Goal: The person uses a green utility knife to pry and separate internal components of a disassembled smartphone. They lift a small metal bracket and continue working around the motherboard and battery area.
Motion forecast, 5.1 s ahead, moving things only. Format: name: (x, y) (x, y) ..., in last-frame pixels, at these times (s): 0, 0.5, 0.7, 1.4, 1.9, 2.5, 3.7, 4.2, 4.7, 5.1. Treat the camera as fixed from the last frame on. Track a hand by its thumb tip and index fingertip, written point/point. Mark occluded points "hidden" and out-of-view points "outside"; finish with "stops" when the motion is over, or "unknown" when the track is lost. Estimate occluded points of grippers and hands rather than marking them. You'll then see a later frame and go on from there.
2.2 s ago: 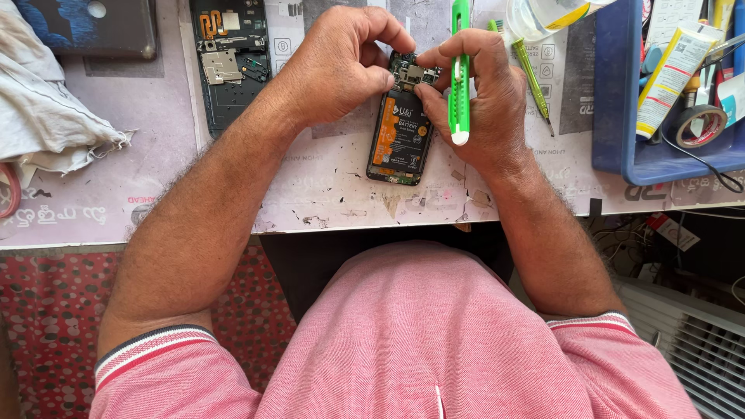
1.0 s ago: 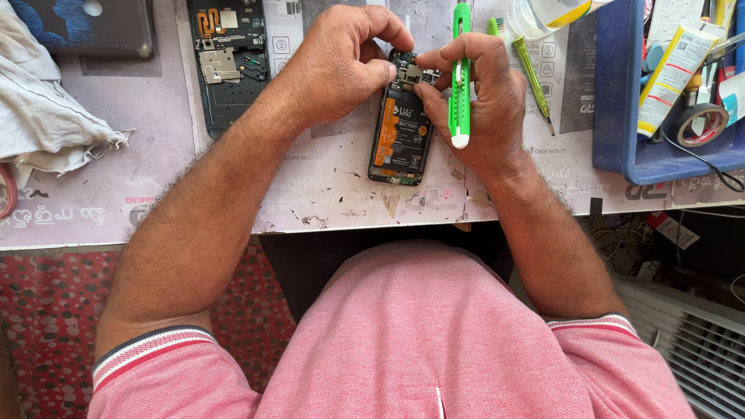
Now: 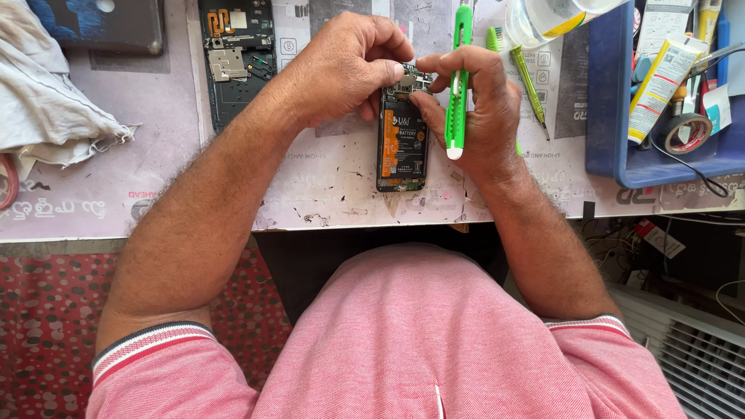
green utility knife: (459, 81) (496, 75) (502, 115) (452, 147) (453, 140) (477, 142) (458, 126) (458, 121) (458, 122) (513, 109)
opened smartphone with battery: (404, 128) (420, 96) (422, 91) (430, 91) (430, 87) (432, 77) (437, 66) (439, 64) (438, 70) (429, 82)
square metal shield plate: (406, 81) (406, 55) (404, 52) (405, 58) (406, 56) (408, 45) (408, 37) (408, 34) (410, 41) (408, 49)
left hand: (398, 69)/(411, 59) (394, 49)/(418, 35) (393, 48)/(412, 34) (392, 53)/(409, 39) (394, 52)/(408, 36) (395, 42)/(409, 28) (394, 33)/(408, 16) (393, 32)/(407, 13) (396, 38)/(410, 18) (396, 42)/(412, 26)
right hand: (411, 93)/(447, 62) (439, 78)/(488, 50) (469, 116)/(483, 80) (430, 138)/(448, 120) (430, 137)/(449, 115) (461, 144)/(465, 123) (468, 138)/(460, 106) (479, 130)/(462, 102) (484, 132)/(463, 106) (478, 148)/(494, 109)

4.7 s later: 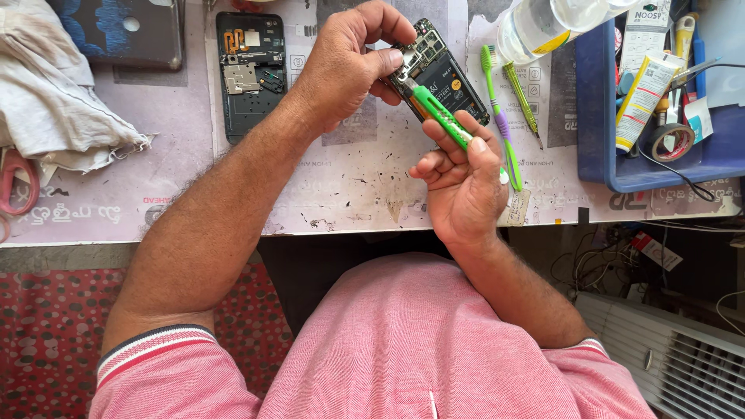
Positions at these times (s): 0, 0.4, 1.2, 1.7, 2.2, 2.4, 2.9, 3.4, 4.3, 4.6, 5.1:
green utility knife: (456, 133) (508, 117) (464, 57) (477, 71) (456, 79) (460, 76) (449, 75) (459, 79) (520, 137) (465, 116) (487, 109)
opened smartphone with battery: (436, 84) (429, 96) (428, 99) (427, 102) (428, 99) (424, 104) (417, 106) (418, 106) (393, 134) (392, 138) (395, 143)
square metal shield plate: (410, 58) (409, 65) (409, 68) (412, 68) (411, 72) (405, 82) hidden hidden (443, 145) stops
small metal bracket: hidden hidden hidden hidden hidden hidden hidden (405, 109) (468, 155) (467, 150) (465, 142)
left hand: (397, 55)/(411, 37) (397, 58)/(412, 44) (400, 61)/(416, 50) (401, 61)/(417, 50) (401, 60)/(417, 50) (400, 61)/(414, 47) (395, 59)/(404, 48) (391, 56)/(404, 47) (380, 78)/(392, 70) (379, 79)/(395, 76) (366, 97)/(396, 75)
right hand: (482, 141)/(460, 117) (476, 154)/(490, 117) (396, 95)/(435, 67) (422, 80)/(446, 81) (403, 89)/(424, 92) (399, 92)/(428, 91) (400, 110)/(425, 82) (408, 104)/(436, 84) (472, 154)/(493, 147) (431, 147)/(447, 135) (469, 151)/(475, 118)

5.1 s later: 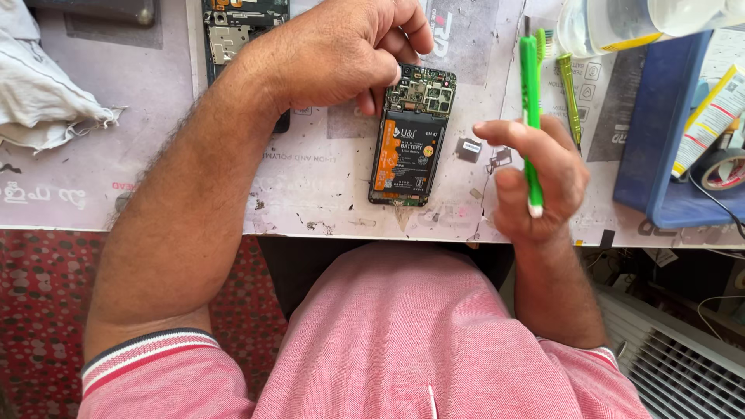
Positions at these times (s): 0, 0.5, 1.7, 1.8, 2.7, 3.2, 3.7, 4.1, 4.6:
green utility knife: (532, 123) (527, 164) (499, 154) (495, 152) (498, 139) (504, 127) (501, 130) (498, 129) (498, 121)
right hand: (500, 171)/(515, 131) (510, 189)/(537, 158) (488, 166)/(523, 143) (486, 160)/(513, 143) (492, 153)/(511, 141) (511, 144)/(522, 121) (501, 149)/(516, 131) (500, 148)/(515, 124) (510, 140)/(515, 115)

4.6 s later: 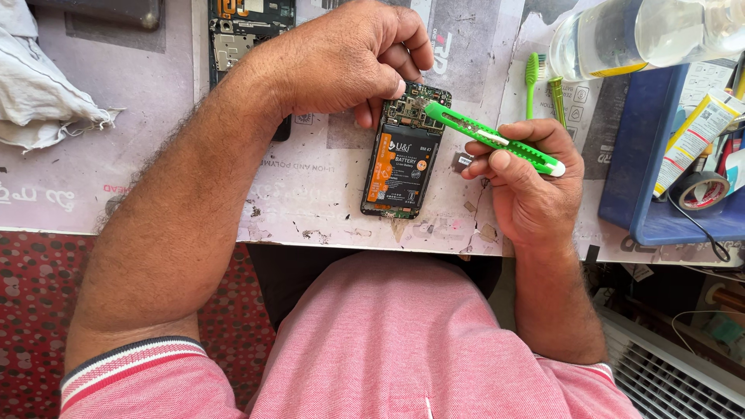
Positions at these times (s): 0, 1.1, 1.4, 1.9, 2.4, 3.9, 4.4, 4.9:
green utility knife: (492, 137) (504, 149) (504, 149) (516, 156) (596, 171) (550, 175) (550, 156) (550, 156)
left hand: (391, 89)/(424, 67) (391, 90)/(422, 64) (391, 89)/(423, 65) (389, 91)/(422, 67) (409, 73)/(416, 66) unknown
right hand: (503, 156)/(508, 133) (506, 160)/(523, 144) (507, 161)/(522, 144) (525, 163)/(541, 149) (569, 206)/(600, 180) (514, 200)/(543, 186) (569, 205)/(579, 209) (558, 204)/(573, 215)

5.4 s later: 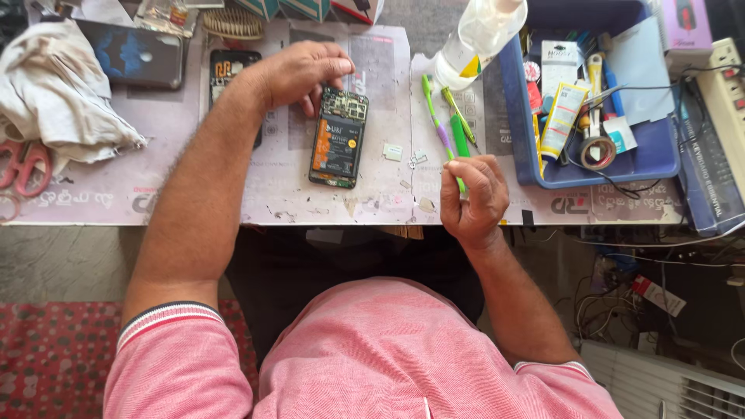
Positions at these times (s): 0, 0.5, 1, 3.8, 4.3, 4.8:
left hand: (365, 58)/(370, 67) (352, 87)/(360, 84) (342, 98)/(334, 106) unknown
right hand: (445, 166)/(454, 165) (440, 169)/(453, 166) (444, 169)/(454, 162) (393, 158)/(396, 154) (496, 140)/(502, 133) (395, 137)/(423, 94)

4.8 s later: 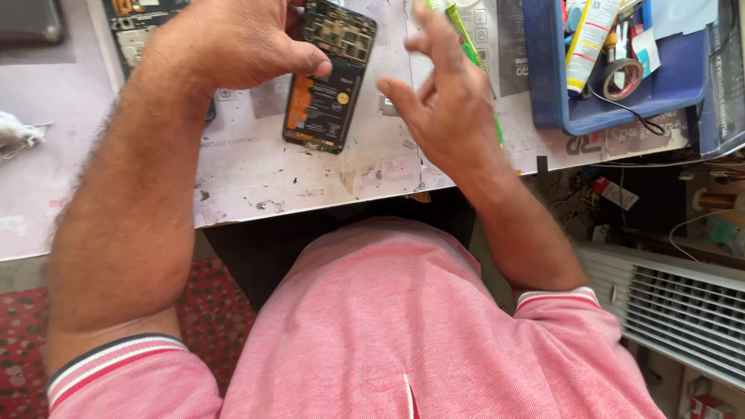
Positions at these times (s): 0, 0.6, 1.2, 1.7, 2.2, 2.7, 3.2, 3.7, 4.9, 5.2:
green utility knife: (487, 95) (487, 95) (480, 83) (475, 74) (486, 80) (450, 114) (431, 133) (473, 156) (389, 173) (389, 172)
opened smartphone with battery: (328, 77) (331, 62) (336, 68) (340, 72) (334, 71) (336, 69) (337, 60) stops
left hand: (330, 73)/(331, 38) (318, 75)/(330, 44) (332, 82)/(368, 21) (334, 79)/(360, 27) (338, 85)/(365, 53) (334, 84)/(349, 55) (330, 54)/(326, 56) (326, 60)/(325, 56) (327, 60)/(344, 33) (325, 59)/(339, 37)
right hand: (390, 80)/(426, 19) (363, 39)/outside (445, 62)/(464, 30) (478, 95)/(484, 70) (484, 100)/(488, 72) (453, 119)/(441, 91) (438, 148)/(437, 91) (474, 211)/(447, 106) (372, 163)/(363, 148) (373, 163)/(362, 151)

